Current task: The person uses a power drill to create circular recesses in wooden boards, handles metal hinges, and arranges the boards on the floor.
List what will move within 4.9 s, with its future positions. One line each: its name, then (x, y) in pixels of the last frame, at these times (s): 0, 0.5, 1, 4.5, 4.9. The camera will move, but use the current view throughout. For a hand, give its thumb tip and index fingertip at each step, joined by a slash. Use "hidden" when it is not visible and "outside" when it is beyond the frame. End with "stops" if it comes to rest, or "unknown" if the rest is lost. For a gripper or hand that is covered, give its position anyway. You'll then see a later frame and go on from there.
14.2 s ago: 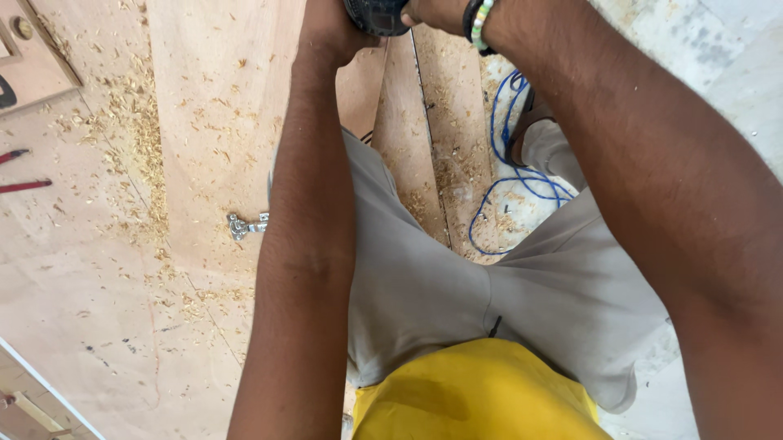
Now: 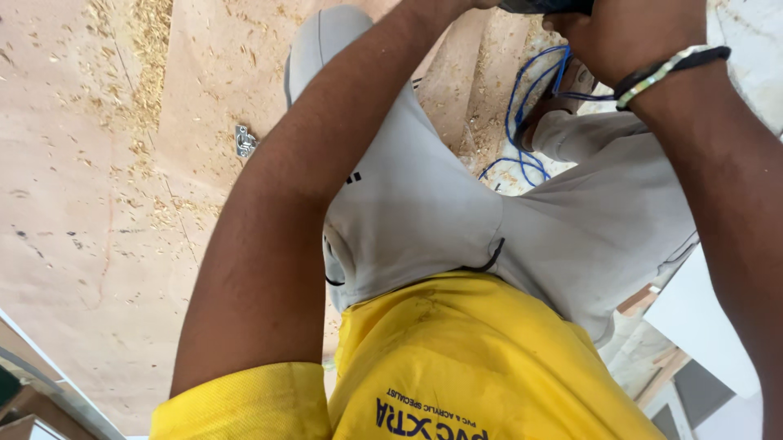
dark blue corded power drill with green bit: (544, 5) outside outside outside outside
right hand: (560, 24)/(580, 5) (549, 21)/outside (549, 5)/outside outside (553, 34)/outside

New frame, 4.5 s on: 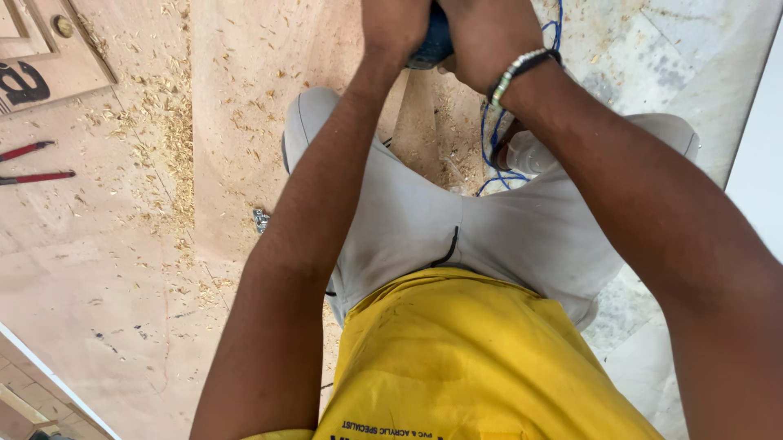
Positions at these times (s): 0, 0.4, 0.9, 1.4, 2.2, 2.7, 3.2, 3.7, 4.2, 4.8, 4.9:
dark blue corded power drill with green bit: (431, 39) (463, 60) (424, 91) (424, 34) (464, 90) (405, 77) (424, 33) (470, 59) (433, 82) (403, 59) (401, 37)
left hand: outside/(424, 2) outside/(461, 8) (411, 26)/(432, 56) outside (476, 29)/(467, 57) (378, 17)/(402, 43) outside outside/(482, 19) (474, 53)/(467, 77) outside/(396, 22) outside
right hand: (444, 67)/(443, 2) (464, 94)/(478, 19) (436, 107)/(432, 56) (439, 65)/outside (462, 119)/(479, 55) (426, 90)/(402, 32) (439, 58)/outside (480, 90)/(499, 17) (478, 130)/(483, 74) (424, 70)/(394, 13) (417, 57)/outside

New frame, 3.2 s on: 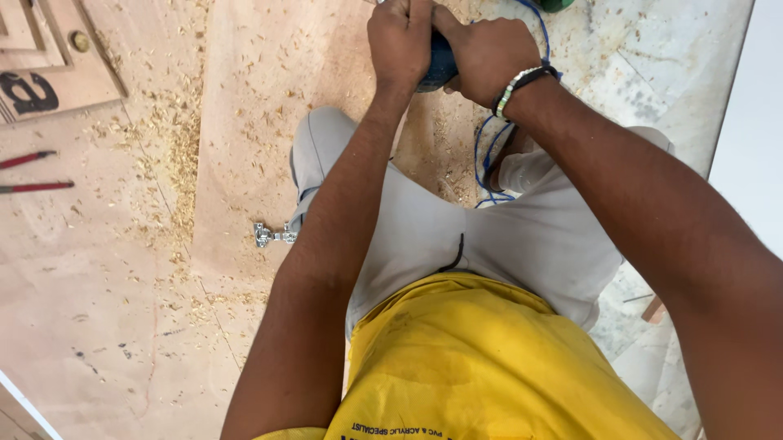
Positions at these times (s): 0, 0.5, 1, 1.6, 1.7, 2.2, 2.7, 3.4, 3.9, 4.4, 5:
dark blue corded power drill with green bit: (437, 61) (476, 86) (442, 105) (417, 83) (416, 63) (471, 46) (463, 85) (419, 111) (399, 66) (478, 37) (447, 121)
left hand: outside/(426, 19) (498, 17)/(487, 51) (482, 80)/(475, 102) (392, 29)/(412, 50) (390, 3)/(406, 24) outside (531, 49)/(511, 74) (434, 105)/(439, 121) (358, 13)/(385, 31) outside (496, 117)/(484, 131)
right hand: (449, 84)/(438, 13) (485, 114)/(503, 50) (481, 150)/(487, 100) (435, 94)/(411, 42) (430, 82)/(410, 20) (480, 73)/outside (496, 130)/(532, 69) (453, 159)/(450, 135) (415, 68)/(380, 20) (486, 66)/outside (469, 175)/(485, 140)

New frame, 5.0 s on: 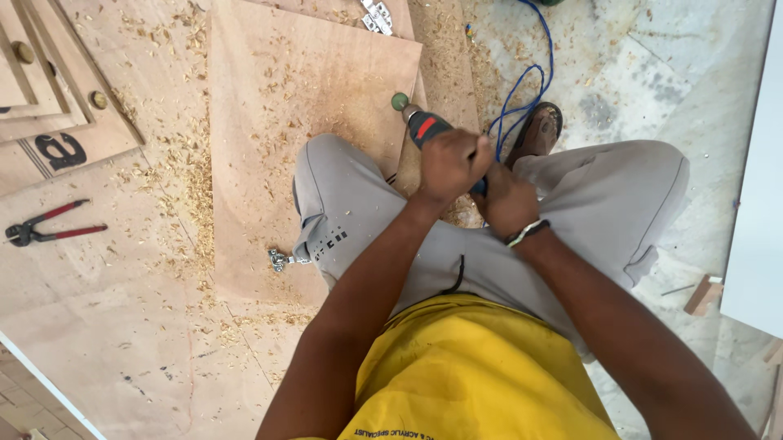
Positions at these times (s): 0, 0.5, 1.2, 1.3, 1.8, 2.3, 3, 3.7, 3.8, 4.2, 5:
dark blue corded power drill with green bit: (440, 142) (407, 136) (455, 121) (457, 119) (445, 107) (474, 164) (465, 151) (457, 160) (449, 156) (444, 182) (449, 154)
left hand: (487, 137)/(477, 150) (376, 104)/(399, 114) (408, 97)/(436, 97) (406, 96)/(430, 99) (396, 98)/(424, 94) (427, 118)/(446, 129) (417, 105)/(442, 123) (417, 120)/(438, 135) (411, 117)/(430, 133) (394, 135)/(407, 148) (405, 108)/(423, 124)
right hand: (471, 191)/(483, 155) (426, 150)/(399, 116) (481, 132)/(444, 87) (483, 126)/(445, 85) (498, 101)/(446, 76) (521, 203)/(497, 138) (495, 189)/(482, 125) (480, 113)/(475, 107) (447, 100)/(445, 97) (408, 112)/(409, 115) (389, 37)/(396, 14)

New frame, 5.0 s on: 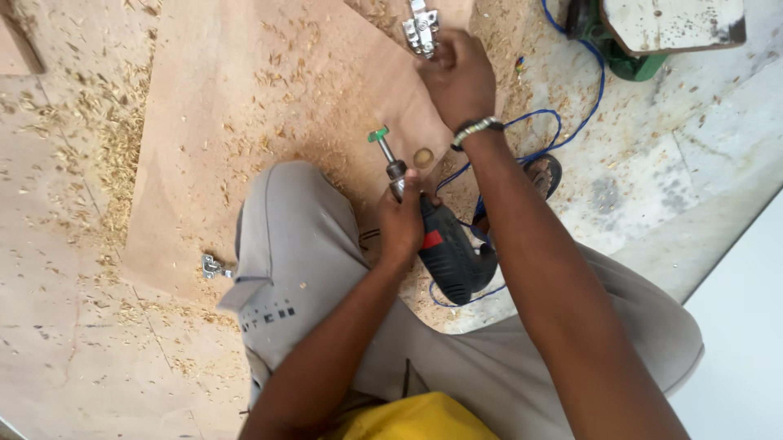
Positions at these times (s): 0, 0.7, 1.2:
silver metal cabinet hinge: (423, 29) (432, 109) (438, 159)
left hand: (411, 171)/(426, 191) (410, 169)/(421, 192) (424, 185)/(426, 206)

